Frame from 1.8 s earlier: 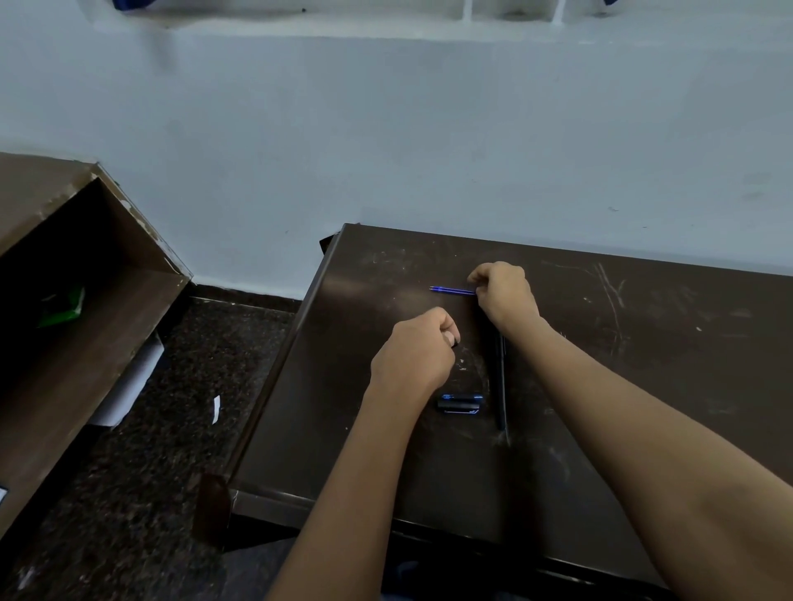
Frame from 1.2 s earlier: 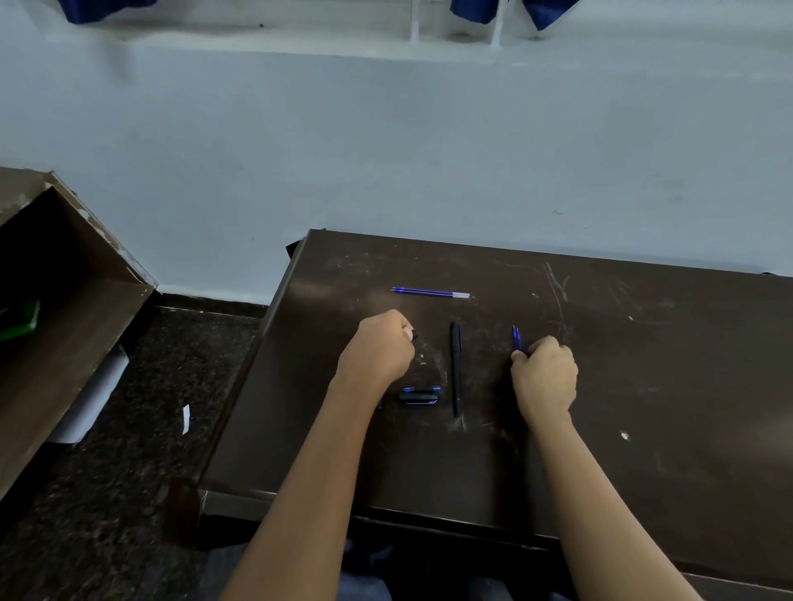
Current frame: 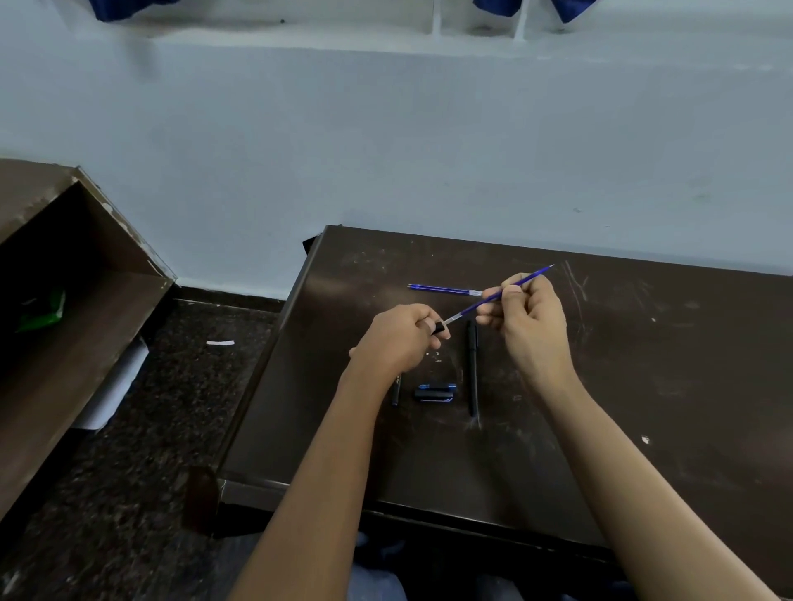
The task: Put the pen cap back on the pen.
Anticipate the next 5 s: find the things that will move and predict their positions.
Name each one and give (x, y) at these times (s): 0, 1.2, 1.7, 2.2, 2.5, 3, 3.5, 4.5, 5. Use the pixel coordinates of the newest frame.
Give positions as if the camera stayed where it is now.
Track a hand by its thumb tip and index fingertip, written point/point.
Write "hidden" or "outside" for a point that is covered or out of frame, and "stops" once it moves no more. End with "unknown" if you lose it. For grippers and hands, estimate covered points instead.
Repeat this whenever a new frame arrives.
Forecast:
blue ink refill: (498, 295) (457, 300) (457, 306) (449, 314) (449, 313) (446, 313) hidden hidden hidden
black pen grip with blue tip: (437, 387) (437, 387) (429, 386) (491, 304) (497, 294) (488, 295) (472, 302) (465, 303) (458, 304)
left hand: (436, 320)/(441, 333) (425, 311)/(440, 314) (430, 319)/(439, 315) (423, 324)/(432, 317) (425, 323)/(433, 318) (423, 322)/(429, 318) (433, 311)/(435, 330) stops
right hand: (512, 283)/(501, 285) (439, 376)/(434, 356) (434, 385)/(431, 367) (483, 304)/(481, 301) (493, 289)/(489, 291) (482, 289)/(478, 291) (470, 297)/(467, 295) (463, 297)/(457, 294) (458, 300)/(451, 299)

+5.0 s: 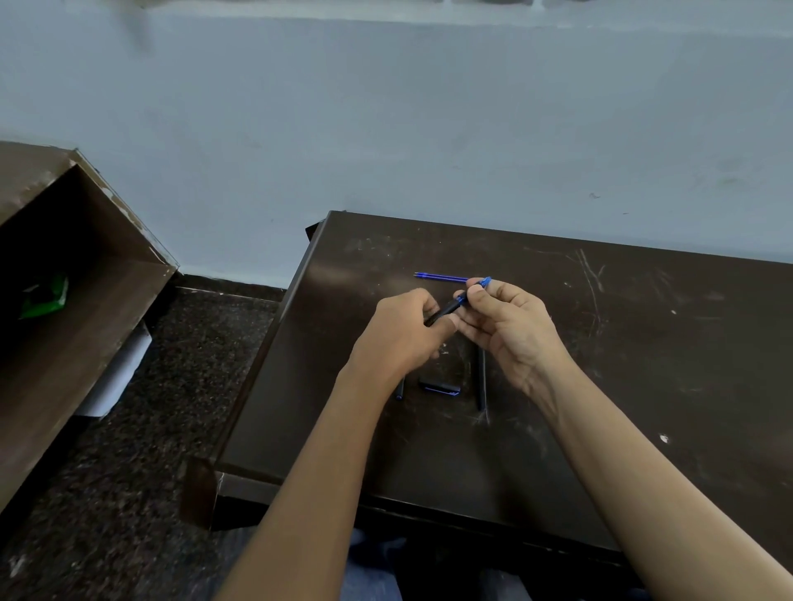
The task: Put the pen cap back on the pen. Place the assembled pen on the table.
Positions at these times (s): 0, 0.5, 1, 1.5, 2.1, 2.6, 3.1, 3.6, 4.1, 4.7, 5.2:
black pen barrel: (432, 318) (443, 310) (445, 313) (435, 315) (452, 310) (450, 299) (458, 296) (441, 296) (434, 299) (442, 307) (435, 327)
black pen grip with blue tip: (470, 292) (469, 290) (472, 291) (474, 290) (474, 291) (471, 284) (480, 277) (461, 281) (456, 286) (464, 299) hidden
black pen cap with blue clip: (440, 388) (440, 388) (440, 388) (440, 388) (440, 388) (440, 388) (440, 388) (440, 388) (458, 339) (501, 294) (468, 321)
left hand: (456, 312)/(444, 320) (440, 291)/(439, 312) (443, 289)/(443, 318) (452, 306)/(439, 308) (451, 310)/(445, 324) (440, 300)/(454, 315) (449, 290)/(459, 316) (428, 297)/(437, 314) (422, 296)/(427, 304) (428, 305)/(435, 312) (433, 321)/(432, 322)
right hand: (468, 288)/(461, 288) (464, 287)/(456, 285) (467, 288)/(462, 285) (469, 287)/(462, 286) (466, 287)/(463, 296) (468, 291)/(455, 270) (470, 286)/(462, 267) (446, 316)/(450, 304) (456, 347)/(459, 333) (499, 302)/(496, 288) (463, 328)/(453, 317)

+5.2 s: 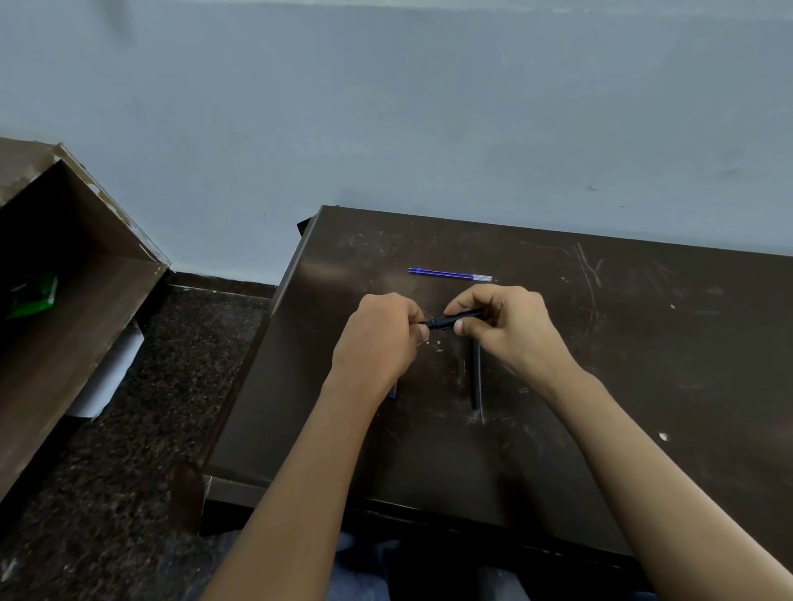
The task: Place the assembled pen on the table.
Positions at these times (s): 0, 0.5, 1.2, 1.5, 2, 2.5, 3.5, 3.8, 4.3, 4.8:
black pen barrel: (428, 325) (442, 311) (451, 359) (450, 343) (449, 342) (456, 331) (461, 335) (460, 365) stops
black pen cap with blue clip: (461, 318) (462, 293) (450, 325) (451, 322) (448, 319) (456, 315) stops
black pen barrel: (393, 392) (393, 392) (393, 392) (393, 392) (393, 392) (393, 392) (393, 392) (393, 392) (408, 342) (404, 312)
black pen cap with blue clip: hidden hidden (405, 305) (405, 305) (405, 305) (405, 305) (405, 305) (405, 305) (404, 322) (409, 281)
left hand: (426, 318)/(425, 319) (432, 314)/(435, 327) (444, 343)/(427, 322) (450, 345)/(430, 326) (445, 346)/(429, 328) (436, 342)/(420, 325) (432, 341)/(415, 321) (406, 328)/(402, 317) (392, 317)/(393, 307) (399, 299)/(395, 307)
right hand: (457, 325)/(446, 314) (440, 309)/(452, 317) (445, 345)/(456, 340) (444, 348)/(457, 339) (451, 353)/(455, 341) (457, 360)/(459, 336) (459, 358)/(470, 339) (435, 347)/(445, 328) (406, 380)/(410, 366) (391, 356)/(398, 336)

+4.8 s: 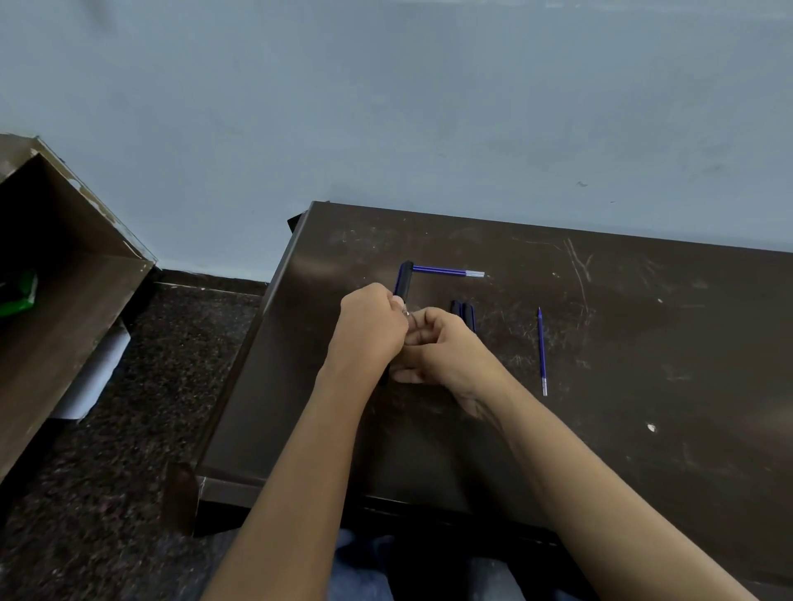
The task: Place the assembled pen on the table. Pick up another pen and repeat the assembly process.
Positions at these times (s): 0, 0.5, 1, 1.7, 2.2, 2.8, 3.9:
black pen barrel: (399, 310) (426, 315) (415, 313) (423, 313) (402, 281) (414, 303) (419, 299)
black pen cap with blue clip: (404, 279) (442, 308) (440, 308) (451, 297) (423, 351) (426, 360) (426, 360)
black pen grip with blue tip: hidden hidden hidden hidden (414, 263) (437, 286) (452, 279)
left hand: (393, 297)/(389, 304) (421, 307)/(419, 328) (429, 307)/(426, 325) (442, 297)/(434, 327) (402, 271)/(407, 276) (425, 296)/(424, 300) (432, 281)/(435, 321)
right hand: (386, 354)/(393, 334) (433, 300)/(429, 310) (434, 305)/(433, 303) (456, 290)/(453, 287) (431, 351)/(433, 343) (432, 281)/(429, 300) (437, 272)/(432, 289)

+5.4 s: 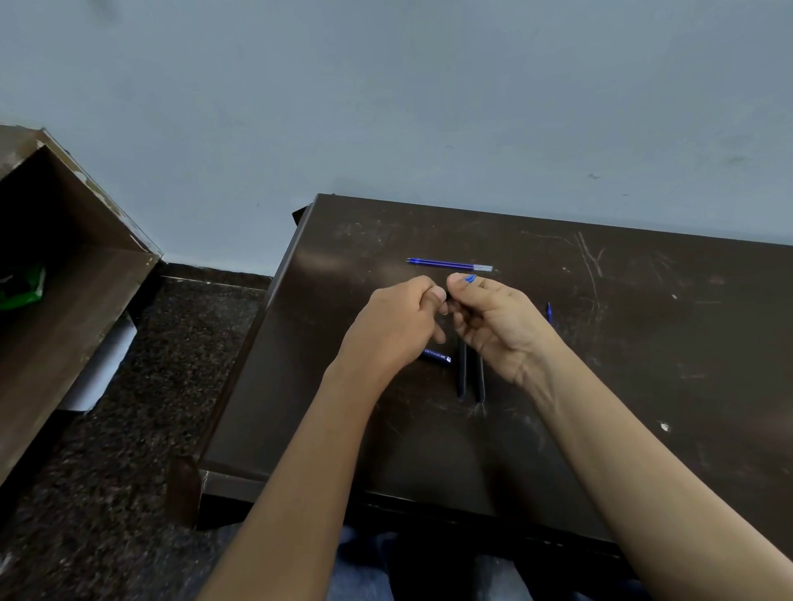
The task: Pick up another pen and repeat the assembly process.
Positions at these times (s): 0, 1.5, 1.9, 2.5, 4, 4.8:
black pen barrel: (441, 296) (414, 298) (413, 293) (429, 301) hidden hidden
black pen grip with blue tip: (462, 284) (429, 336) (431, 346) stops
blue ink refill: hidden (432, 282) (427, 276) (467, 276) (430, 264) (430, 265)
left hand: (439, 287)/(445, 312) (403, 290)/(415, 293) (404, 290)/(413, 288) (426, 305)/(436, 304) (424, 315)/(438, 314) (424, 316)/(435, 313)
right hand: (445, 278)/(444, 282) (435, 342)/(426, 333) (425, 303)/(421, 304) (437, 294)/(427, 286) (447, 265)/(441, 255) (442, 265)/(444, 260)

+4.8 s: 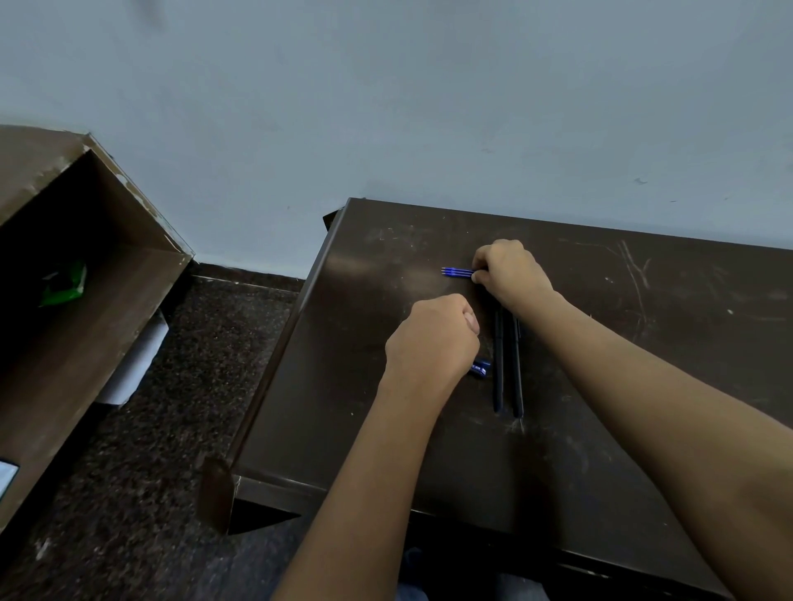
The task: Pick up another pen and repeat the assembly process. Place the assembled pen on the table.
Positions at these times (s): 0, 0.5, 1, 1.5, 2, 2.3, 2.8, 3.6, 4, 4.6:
black pen barrel: hidden hidden hidden (463, 314) (462, 314) (462, 315) (468, 307) (469, 295) (469, 299) (469, 304)
black pen grip with blue tip: (482, 364) (482, 364) (482, 364) (482, 364) (482, 364) (482, 364) (482, 364) (482, 364) (481, 362) (568, 283)
blue ink refill: (471, 275) (492, 278) stops
blue ink refill: (606, 362) (606, 362) (610, 367) (603, 285) (568, 284) (563, 286) (557, 287) (509, 285) (514, 293) (520, 299)
left hand: (464, 328)/(474, 325) (457, 318)/(461, 316) (452, 312)/(447, 309) (452, 315)/(468, 324) (454, 312)/(466, 321) (452, 310)/(465, 319) (459, 296)/(476, 307) (454, 289)/(467, 288) (455, 292)/(469, 295) (462, 293)/(470, 293)
right hand: (476, 274)/(479, 268) (495, 272)/(494, 261) (587, 349)/(611, 346) (563, 277)/(556, 280) (538, 275)/(526, 271) (535, 278)/(525, 275) (524, 283)/(514, 277) (467, 371)/(467, 343) (470, 360)/(477, 342) (540, 276)/(535, 277)

